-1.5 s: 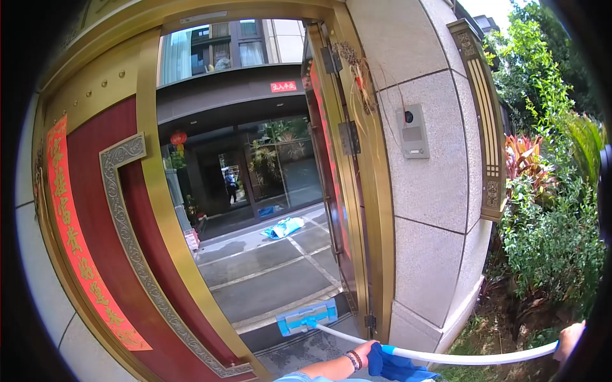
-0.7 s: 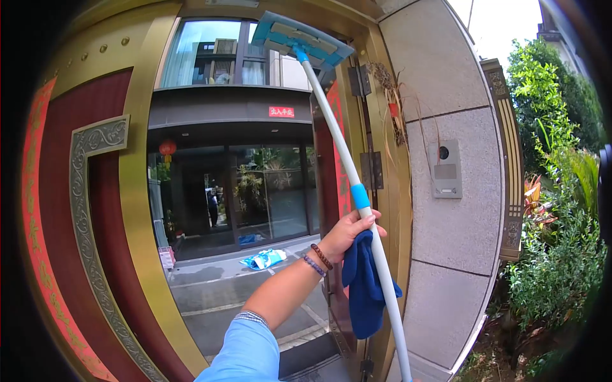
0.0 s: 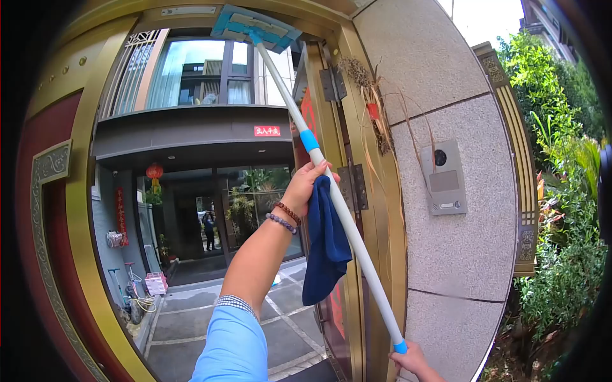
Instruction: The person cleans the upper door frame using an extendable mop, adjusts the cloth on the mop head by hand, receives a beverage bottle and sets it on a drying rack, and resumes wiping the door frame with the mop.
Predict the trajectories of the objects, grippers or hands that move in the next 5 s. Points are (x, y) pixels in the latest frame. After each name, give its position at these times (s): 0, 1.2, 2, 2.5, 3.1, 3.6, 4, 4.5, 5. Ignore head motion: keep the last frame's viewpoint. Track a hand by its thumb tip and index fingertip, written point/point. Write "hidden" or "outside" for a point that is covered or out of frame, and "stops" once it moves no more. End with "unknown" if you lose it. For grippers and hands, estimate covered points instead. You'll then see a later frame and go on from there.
blue flat mop with extendable pole: (310, 141) (337, 125) (348, 132) (317, 109) (366, 137) (332, 114) (351, 104) (376, 105) (359, 96)
dark blue cloth: (325, 244) (369, 216) (370, 228) (339, 231) (390, 227) (352, 225) (398, 208) (412, 213) (399, 203)
left hand: (324, 161)/(329, 166) (356, 140)/(358, 149) (365, 148)/(366, 157) (339, 133)/(347, 136) (383, 158)/(384, 165) (357, 127)/(357, 137) (376, 114)/(378, 126) (401, 113)/(402, 125) (385, 103)/(389, 117)
right hand: (391, 355)/(396, 354) (421, 320)/(427, 321) (414, 335)/(419, 334) (427, 311)/(434, 314) (430, 331)/(435, 332) (451, 304)/(458, 303) (475, 300)/(482, 303) (487, 308)/(495, 310) (491, 295)/(499, 298)

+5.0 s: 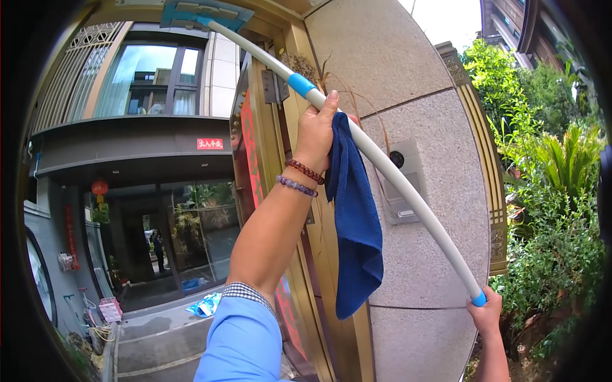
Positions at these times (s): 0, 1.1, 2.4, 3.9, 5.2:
blue flat mop with extendable pole: (302, 86) (288, 61) (359, 96) (261, 98) (289, 86)
dark blue cloth: (355, 215) (353, 273) (383, 229) (285, 254) (283, 278)
left hand: (335, 92)/(339, 109) (340, 86)/(339, 99) (393, 147)/(384, 152) (290, 157)/(286, 148) (303, 163)/(296, 158)
right hand: (470, 302)/(479, 303) (422, 332)/(430, 334) (417, 323)/(429, 320) (319, 325)/(325, 321) (280, 369)/(284, 367)

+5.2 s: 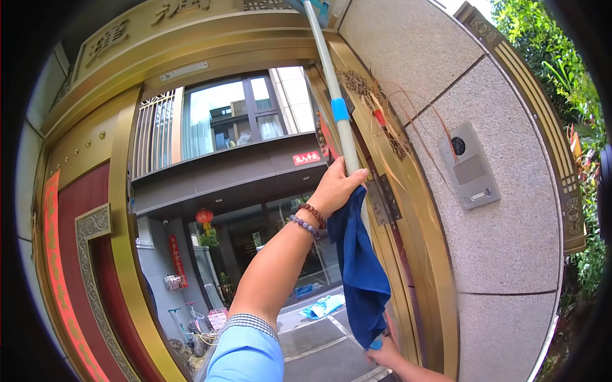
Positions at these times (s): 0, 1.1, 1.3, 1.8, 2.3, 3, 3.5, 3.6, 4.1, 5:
blue flat mop with extendable pole: (340, 110) (227, 125) (228, 130) (227, 155) (203, 133) (226, 133) (221, 146) (224, 144) (272, 141) (143, 160)
dark blue cloth: (361, 267) (259, 279) (274, 288) (292, 297) (288, 258) (294, 262) (257, 274) (271, 269) (305, 258) (175, 269)
left hand: (366, 173)/(362, 169) (269, 173)/(258, 175) (274, 176)/(262, 174) (275, 197)/(262, 197) (257, 154)/(253, 160) (267, 170)/(263, 172) (255, 183)/(243, 184) (257, 181)/(249, 181) (302, 181)/(295, 179) (177, 187)/(176, 189)
right hand: (364, 352)/(367, 351) (359, 336)/(366, 333) (378, 324)/(387, 321) (400, 320)/(408, 319) (416, 279)/(424, 278) (367, 323)/(380, 318) (337, 312)/(346, 302) (342, 307)/(350, 298) (356, 313)/(366, 305) (298, 334)/(299, 330)

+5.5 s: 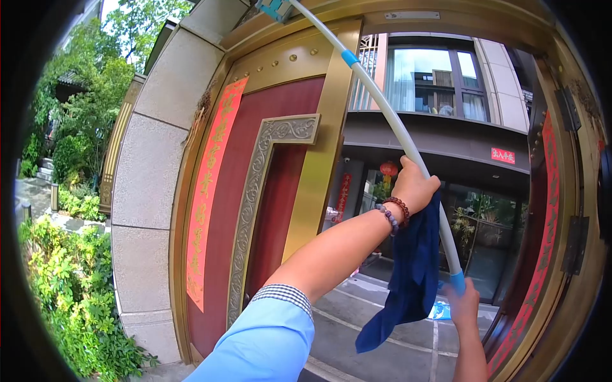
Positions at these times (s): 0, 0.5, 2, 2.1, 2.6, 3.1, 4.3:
blue flat mop with extendable pole: (350, 59) (357, 89) (311, 108) (305, 102) (303, 63) (317, 45) (309, 35)
dark blue cloth: (409, 275) (381, 290) (330, 287) (333, 278) (367, 245) (407, 231) (426, 199)
left hand: (433, 179)/(412, 166) (422, 217)/(402, 205) (368, 188)/(364, 192) (366, 174)/(363, 181) (397, 100)/(400, 127) (428, 85)/(427, 99) (405, 49)/(411, 59)
right hand: (446, 285)/(458, 288) (418, 321)/(430, 320) (403, 357)/(420, 338) (410, 354)/(430, 330) (518, 329)/(525, 292) (549, 342)/(544, 309) (578, 252)/(571, 215)

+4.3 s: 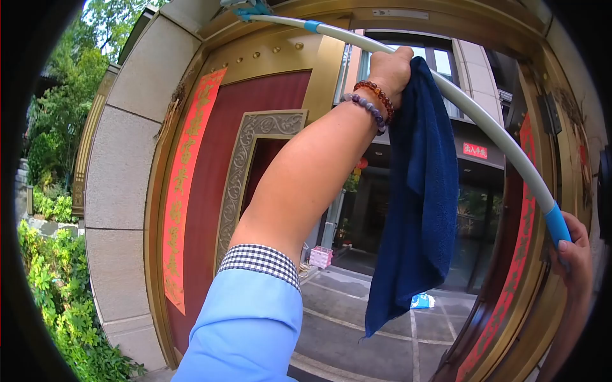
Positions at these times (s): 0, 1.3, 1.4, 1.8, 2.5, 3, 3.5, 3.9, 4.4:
blue flat mop with extendable pole: (314, 27) (216, 58) (219, 55) (276, 34) (439, 49) (505, 69) (576, 126) hidden hidden
dark blue cloth: (417, 196) (253, 158) (257, 160) (336, 194) (521, 302) (545, 340) hidden hidden hidden
left hand: (405, 50)/(409, 61) (271, 50)/(276, 67) (279, 49)/(284, 66) (363, 56)/(368, 72) (559, 168)/(540, 161) unknown
right hand: (562, 245)/(554, 214) (388, 177)/(393, 152) (409, 188)/(413, 160) (529, 278)/(525, 238) unknown

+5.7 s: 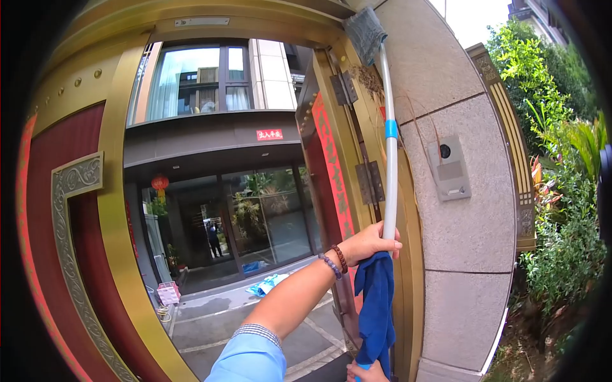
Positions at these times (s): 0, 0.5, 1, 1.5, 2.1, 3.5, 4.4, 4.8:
blue flat mop with extendable pole: (391, 130) (375, 110) (351, 104) (291, 55) (363, 231) hidden hidden hidden
dark blue cloth: (376, 308) (340, 320) (310, 334) (308, 330) (351, 341) hidden hidden hidden
left hand: (401, 245)/(398, 238) (372, 260)/(367, 257) (346, 267)/(341, 262) (328, 250)/(334, 239) (385, 264)/(380, 259) unknown
right hand: (347, 368)/(352, 369) (312, 368)/(318, 373) outside outside outside unknown

